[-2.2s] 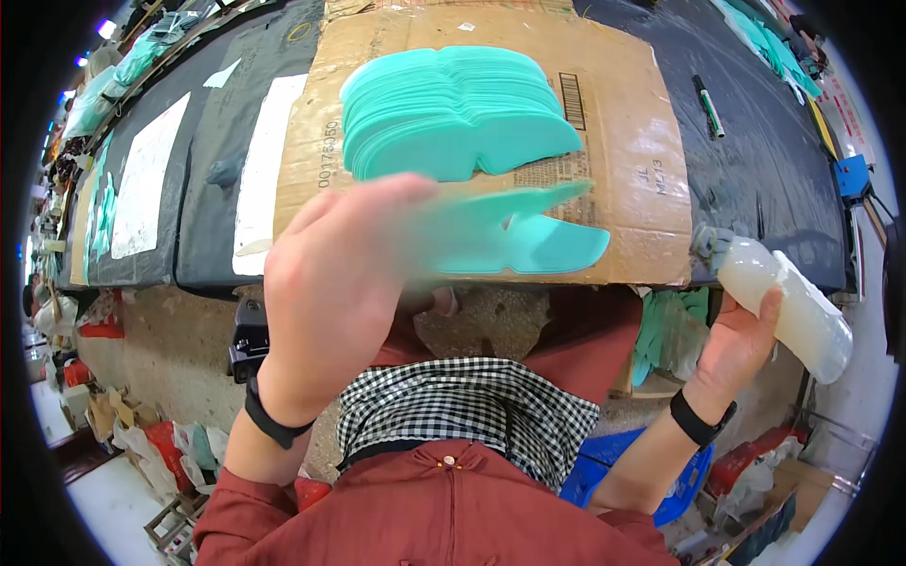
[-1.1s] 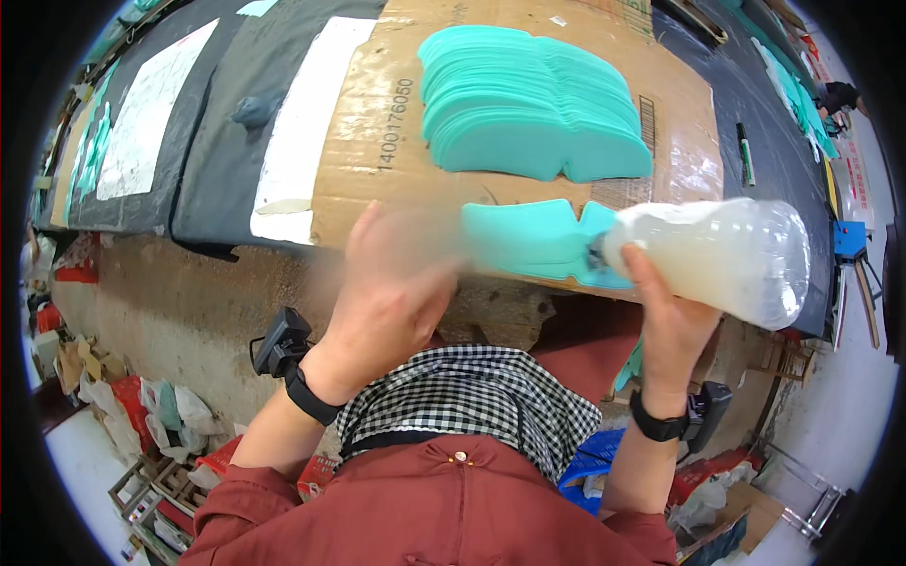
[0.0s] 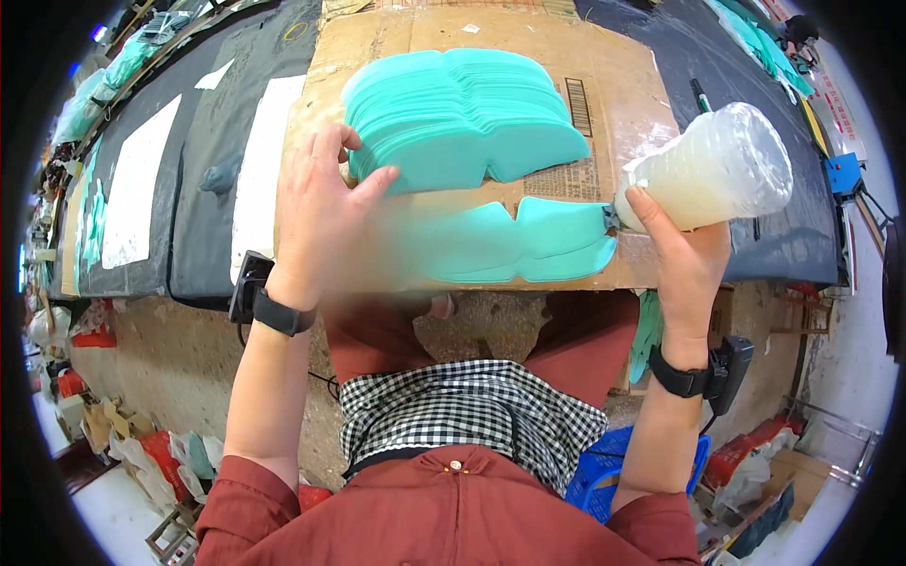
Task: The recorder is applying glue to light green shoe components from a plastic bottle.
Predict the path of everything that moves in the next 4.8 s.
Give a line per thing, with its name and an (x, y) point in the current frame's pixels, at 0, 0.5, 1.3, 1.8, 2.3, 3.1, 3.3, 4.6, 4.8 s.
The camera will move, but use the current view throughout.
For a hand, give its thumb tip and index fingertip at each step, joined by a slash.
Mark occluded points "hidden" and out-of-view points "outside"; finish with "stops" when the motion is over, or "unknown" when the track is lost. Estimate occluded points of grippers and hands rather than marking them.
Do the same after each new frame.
translucent plastic glue bottle: (704, 173) (412, 221) (621, 121) (682, 205) (391, 226) (359, 246) (460, 207) (524, 155) (687, 152)
light green shoe component: (484, 156) (522, 141) (494, 233) (490, 233) (524, 234) hidden hidden hidden hidden
light green shoe component: hidden hidden (468, 154) (468, 154) (494, 179) (540, 227) (580, 224) (445, 244) (502, 229)
left hand: (386, 173)/(355, 143) (350, 169)/(340, 147) (400, 253)/(388, 237) (397, 254)/(390, 248) (281, 259)/(270, 229) (354, 271)/(348, 223) (392, 269)/(386, 228) (404, 278)/(422, 264) (400, 285)/(416, 272)
right hand: (630, 194)/(651, 169) (416, 275)/(423, 225) (530, 178)/(562, 145) (599, 219)/(620, 187) (381, 270)/(384, 214) (395, 275)/(414, 209) (448, 252)/(473, 197) (492, 209)/(512, 169) (611, 177)/(629, 154)

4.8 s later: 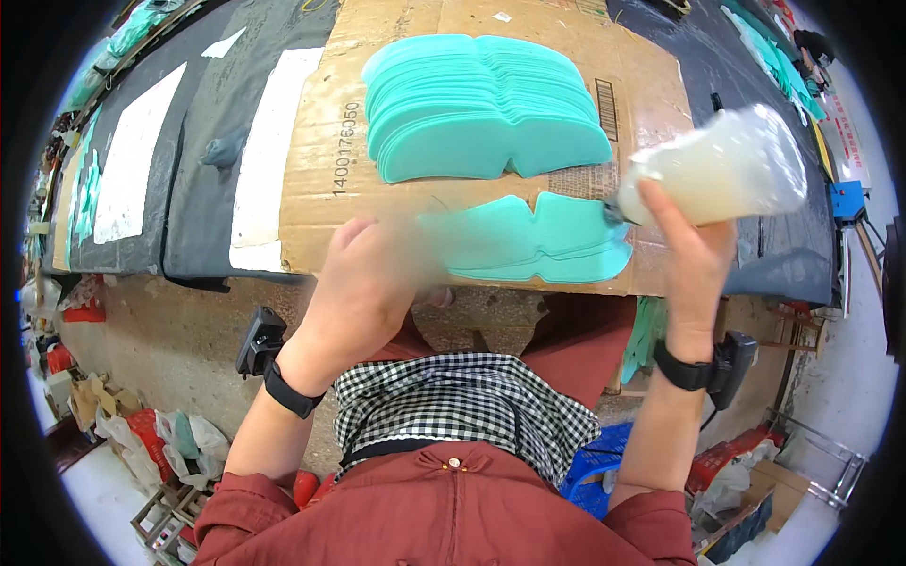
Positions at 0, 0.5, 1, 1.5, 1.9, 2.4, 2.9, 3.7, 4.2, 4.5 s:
translucent plastic glue bottle: (712, 171) (530, 223) (672, 154) (556, 264) (555, 248) (704, 235) (718, 204) (541, 117) (743, 268) (769, 304)
light green shoe component: (527, 229) (518, 231) (510, 233) (467, 233) hidden hidden hidden hidden hidden hidden
light green shoe component: (503, 149) (503, 149) (503, 149) (503, 149) (486, 155) (512, 229) (517, 232) (450, 241) (521, 232) (536, 189)
left hand: (413, 278)/(431, 266) (330, 256)/(347, 221) (407, 263)/(429, 248) (405, 164)/(373, 140) (380, 165)/(360, 151) (408, 246)/(388, 236) (406, 242)/(391, 237) (364, 185)/(382, 190) (412, 234)/(410, 204) (399, 199)/(415, 163)
right hand: (636, 187)/(654, 165) (454, 262)/(476, 216) (593, 187)/(616, 155) (582, 244)/(610, 204) (460, 308)/(469, 263) (626, 235)/(656, 205) (652, 208)/(670, 186) (458, 200)/(495, 148) (710, 244)/(731, 227) (773, 289)/(770, 266)

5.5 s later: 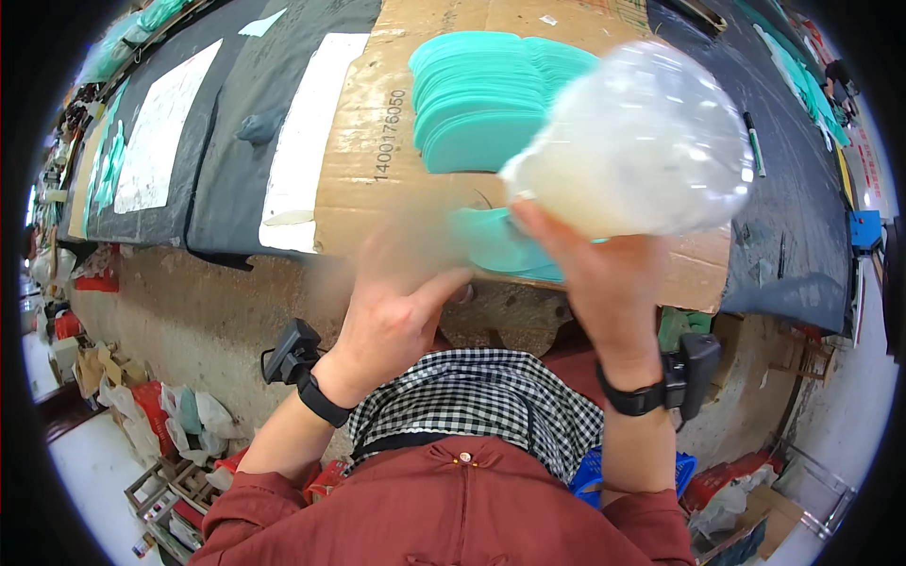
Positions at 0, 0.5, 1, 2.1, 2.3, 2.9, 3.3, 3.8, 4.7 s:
translucent plastic glue bottle: (630, 149) (734, 187) (620, 145) (564, 130) (439, 132) (629, 187) (677, 141) (714, 250) (677, 179)
light green shoe component: (495, 235) (558, 228) hidden hidden hidden hidden hidden hidden hidden
light green shoe component: (484, 143) (484, 143) (484, 143) (373, 54) (316, 36) (501, 234) (530, 232) (554, 235) (510, 237)
left hand: (431, 291)/(463, 269) (360, 231)/(373, 215) (429, 141)/(407, 108) (234, 127)/(238, 113) (196, 136)/(202, 124) (487, 242)/(478, 226) (481, 246)/(468, 230) (428, 211)/(441, 188) (426, 214)/(407, 170)
right hand: (531, 212)/(552, 177) (663, 201)/(680, 175) (552, 206)/(596, 157) (474, 207)/(507, 165) (443, 220)/(467, 174) (563, 233)/(608, 193) (606, 189)/(632, 154) (631, 245)/(656, 215) (577, 211)/(597, 187)

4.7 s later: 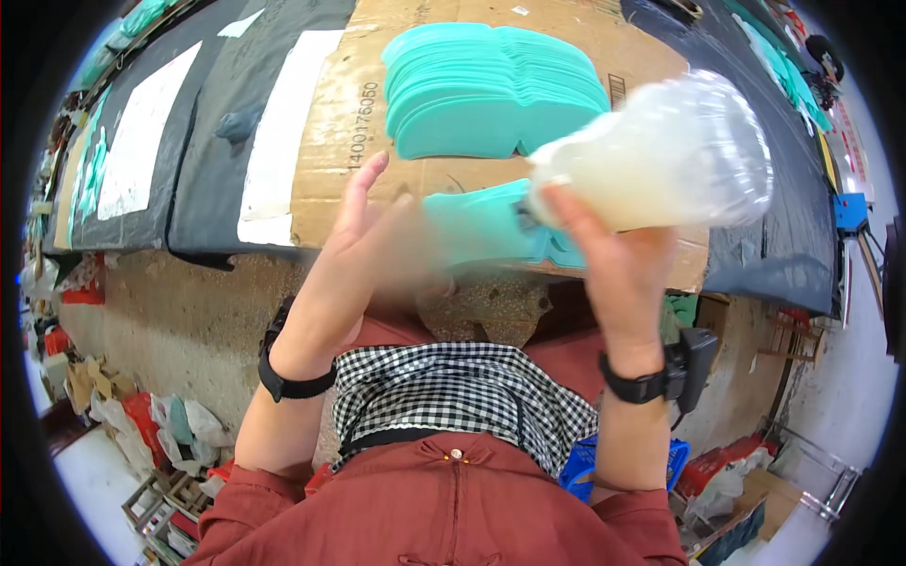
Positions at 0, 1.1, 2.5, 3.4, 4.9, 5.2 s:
translucent plastic glue bottle: (654, 158) (769, 300) (610, 142) (584, 122) (726, 204) (748, 254)
light green shoe component: (488, 224) (549, 203) (474, 224) (473, 228) (527, 221) hidden
light green shoe component: (488, 130) (488, 130) (488, 130) (488, 130) (488, 130) (492, 181)
left hand: (404, 201)/(385, 162) (442, 225)/(484, 210) (427, 277)/(448, 261) (405, 283)/(428, 255) (403, 136)/(376, 107) (405, 194)/(393, 181)
right hand: (555, 194)/(574, 169) (764, 283)/(776, 258) (512, 202)/(536, 165) (485, 189)/(509, 153) (663, 203)/(684, 182) (717, 224)/(751, 209)

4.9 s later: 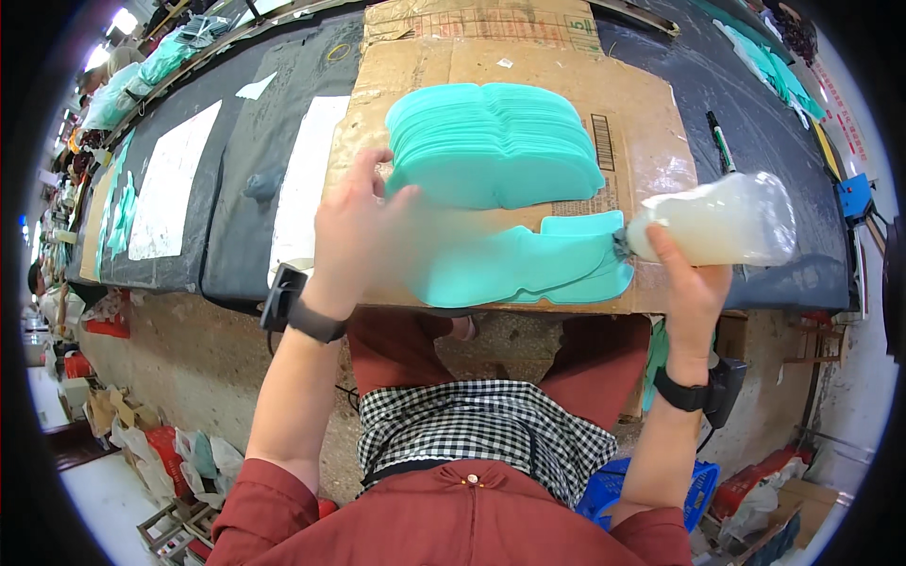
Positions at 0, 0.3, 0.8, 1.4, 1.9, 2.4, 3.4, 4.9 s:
translucent plastic glue bottle: (712, 224) (738, 268) (610, 137) (594, 194) (442, 153) (639, 130) (553, 162) (593, 242)
light green shoe component: (498, 183) (495, 229) (512, 255) (491, 263) (460, 286) (516, 253) (467, 291) (478, 274)
left hand: (412, 193)/(385, 167) (414, 247)/(404, 235) (416, 282)/(420, 274) (363, 252)/(395, 250) (352, 249)/(400, 259) (422, 292)/(411, 255) (415, 332)/(414, 298) (433, 317)/(450, 290)
right hand: (650, 233)/(671, 208) (702, 245)/(738, 223) (538, 199)/(556, 171) (516, 258)/(529, 218) (405, 250)/(423, 200) (572, 174)/(593, 148) (504, 227)/(524, 186) (542, 269)/(563, 228)

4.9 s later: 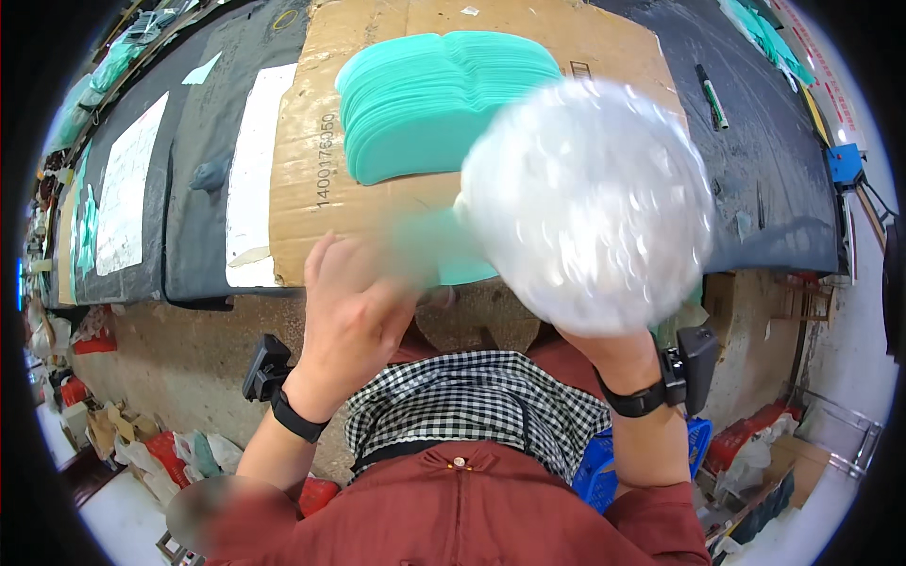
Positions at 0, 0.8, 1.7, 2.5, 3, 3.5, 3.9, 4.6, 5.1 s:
translucent plastic glue bottle: (583, 205) (492, 165) (630, 210) (666, 201) (621, 213) (667, 216) (398, 292) (431, 261) (701, 216)
light green shoe component: (450, 248) (494, 223) stops
left hand: (405, 297)/(421, 266) (330, 290)/(323, 264) (370, 171)/(337, 146) (371, 164)/(347, 141) (361, 171)/(350, 149) (361, 171)/(353, 148) (336, 178)/(353, 153) (363, 174)/(348, 144) (357, 157)/(338, 134)
right hand: (525, 238)/(546, 190) (423, 261)/(423, 218) (551, 238)/(573, 176) (574, 169)/(630, 131) (533, 161)/(580, 122) (595, 177)/(653, 147) (385, 245)/(377, 197) (385, 205)/(398, 141) (641, 178)/(684, 156)

